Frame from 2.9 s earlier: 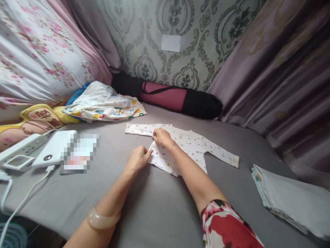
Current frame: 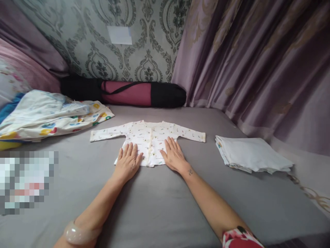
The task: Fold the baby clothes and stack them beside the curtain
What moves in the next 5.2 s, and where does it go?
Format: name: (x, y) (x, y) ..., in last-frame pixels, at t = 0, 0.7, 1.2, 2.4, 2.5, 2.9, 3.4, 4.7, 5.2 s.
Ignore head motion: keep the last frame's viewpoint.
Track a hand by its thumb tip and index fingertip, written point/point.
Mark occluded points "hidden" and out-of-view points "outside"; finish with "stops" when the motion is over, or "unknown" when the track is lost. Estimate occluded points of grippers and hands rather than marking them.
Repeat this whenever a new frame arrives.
left hand: (142, 154)/(137, 144) (151, 159)/(152, 148) (152, 162)/(154, 150) (142, 156)/(135, 147) (141, 154)/(135, 146) (152, 162)/(150, 150) (153, 144)/(151, 147) (178, 137)/(177, 125) (173, 123)/(170, 121)
right hand: (161, 151)/(165, 140) (156, 151)/(156, 143) (157, 129)/(162, 123) (134, 126)/(139, 121) (136, 124)/(140, 119) (157, 141)/(161, 133) (197, 125)/(196, 126) (197, 115)/(197, 115) (183, 114)/(183, 114)

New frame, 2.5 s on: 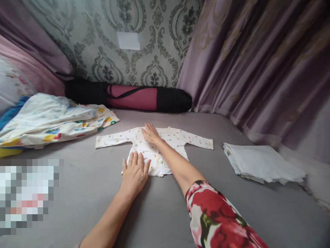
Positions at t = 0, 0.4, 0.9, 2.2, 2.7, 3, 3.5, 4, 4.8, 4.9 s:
left hand: (149, 163)/(142, 153) (160, 171)/(158, 158) (161, 152)/(159, 155) (186, 144)/(183, 132) (180, 130)/(177, 128) (160, 119)/(164, 129) (162, 130)/(161, 126) (156, 132)/(156, 127) (150, 157)/(148, 148) (150, 157)/(148, 148)
right hand: (143, 130)/(146, 125) (165, 149)/(168, 140) (204, 132)/(203, 133) (206, 122)/(205, 122) (192, 121)/(191, 121) (183, 120)/(176, 121) (178, 132)/(177, 128) (173, 137)/(177, 131) (155, 138)/(155, 132) (154, 137)/(155, 131)

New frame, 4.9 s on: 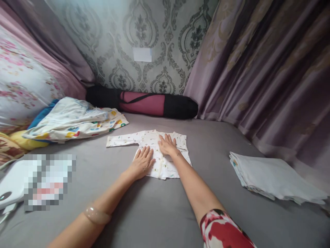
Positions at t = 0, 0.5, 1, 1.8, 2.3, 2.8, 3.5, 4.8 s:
left hand: (154, 160)/(152, 151) (156, 162)/(152, 150) (156, 162)/(153, 151) (116, 138)/(111, 139) (116, 125)/(113, 126) unknown
right hand: (159, 141)/(160, 135) (153, 141)/(156, 134) (174, 137)/(179, 133) (143, 137)/(145, 132) (139, 143)/(143, 132) (141, 141)/(143, 130) (166, 132)/(163, 134) (173, 140)/(172, 135)

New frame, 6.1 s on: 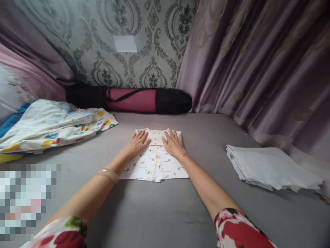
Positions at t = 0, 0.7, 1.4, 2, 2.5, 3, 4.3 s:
white patterned baby shirt: (156, 154) (157, 152) (158, 154) (157, 154) (157, 154) (157, 150) (159, 139)
left hand: (150, 139)/(148, 132) (151, 166)/(154, 153) (136, 167)/(136, 156) (129, 168)/(126, 159) (123, 173)/(132, 166) (129, 156)/(132, 155) (139, 133)/(137, 132)
right hand: (163, 137)/(166, 131) (163, 163)/(161, 152) (181, 162)/(177, 154) (187, 173)/(185, 164) (191, 173)/(185, 171) (183, 158)/(181, 157) (178, 134)/(180, 130)

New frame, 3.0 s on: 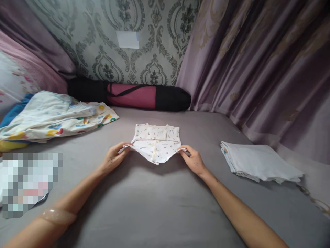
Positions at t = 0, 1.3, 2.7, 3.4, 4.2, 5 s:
white patterned baby shirt: (156, 143) (158, 134) stops
left hand: (130, 148)/(133, 147) (140, 128)/(137, 127) (156, 135)/(154, 129) (143, 137)/(141, 131) (137, 133)/(138, 128) (132, 133)/(134, 130)
right hand: (181, 151)/(178, 150) (177, 131)/(178, 127) (157, 138)/(155, 129) (165, 134)/(166, 128) (162, 130)/(164, 124) (143, 132)/(145, 125)

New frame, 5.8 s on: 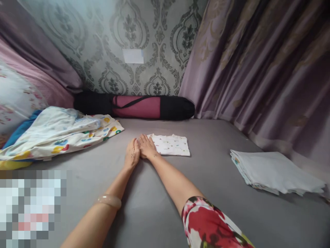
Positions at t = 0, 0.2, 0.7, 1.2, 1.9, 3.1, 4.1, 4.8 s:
white patterned baby shirt: (165, 145) (165, 145) (163, 146) (163, 146) (165, 142) (168, 173) (165, 168) (165, 169)
left hand: (136, 141)/(137, 138) (137, 141)/(140, 139) (163, 146)/(163, 139) (148, 139)/(150, 136) (148, 135)/(146, 134) (139, 181)/(146, 175) (162, 167)/(162, 157) (155, 165)/(154, 155)
right hand: (138, 144)/(140, 137) (144, 141)/(145, 134) (168, 148)/(166, 140) (181, 140)/(179, 135) (186, 139)/(185, 137) (200, 182)/(189, 179) (164, 170)/(163, 158) (178, 167)/(178, 155)

